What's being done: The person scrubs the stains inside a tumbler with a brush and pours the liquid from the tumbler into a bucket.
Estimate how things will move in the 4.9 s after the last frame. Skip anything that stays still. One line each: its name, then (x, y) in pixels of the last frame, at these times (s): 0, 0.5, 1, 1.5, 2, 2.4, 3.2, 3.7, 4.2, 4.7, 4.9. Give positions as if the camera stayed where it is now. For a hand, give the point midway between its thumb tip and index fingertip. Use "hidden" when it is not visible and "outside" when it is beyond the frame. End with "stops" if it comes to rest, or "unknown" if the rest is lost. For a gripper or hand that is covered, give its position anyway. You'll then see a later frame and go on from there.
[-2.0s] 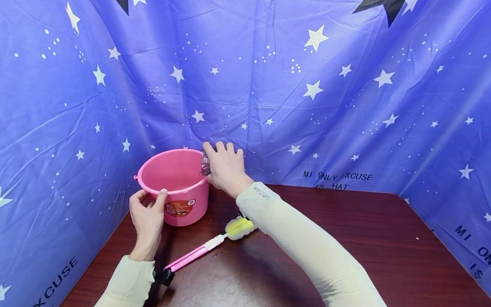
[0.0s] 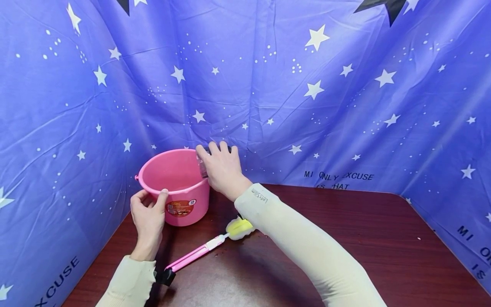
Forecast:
right hand: (210, 160) (206, 159) (204, 158) (209, 162) (210, 163) (211, 162) (213, 161) (216, 160) (218, 159) stops

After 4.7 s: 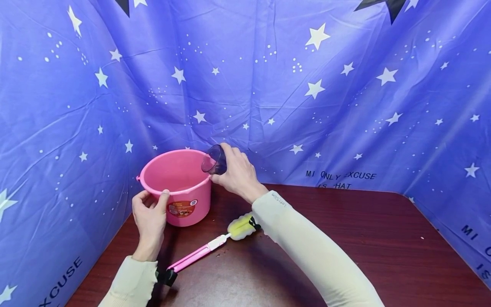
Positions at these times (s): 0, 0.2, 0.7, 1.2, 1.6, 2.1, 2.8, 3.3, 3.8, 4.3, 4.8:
dark translucent tumbler: (216, 160) (216, 160) (218, 161) (220, 163) (224, 165) (229, 168) (232, 172) (235, 175) (239, 178) (246, 179) (252, 183)
right hand: (221, 160) (222, 159) (223, 160) (227, 163) (230, 165) (235, 167) unknown

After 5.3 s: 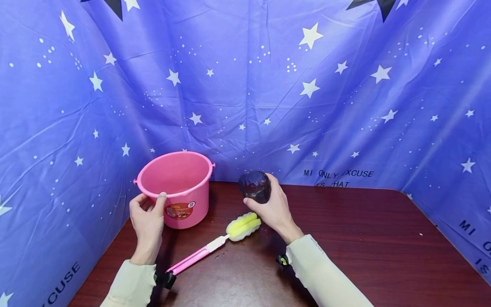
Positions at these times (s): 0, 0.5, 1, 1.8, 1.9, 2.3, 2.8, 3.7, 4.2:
dark translucent tumbler: (255, 187) (262, 188) (270, 189) (278, 193) (279, 193) (283, 194) (291, 195) (299, 198) (300, 201)
right hand: (261, 187) (268, 187) (276, 187) (284, 191) (285, 191) (290, 193) (298, 194) (306, 198) (307, 201)

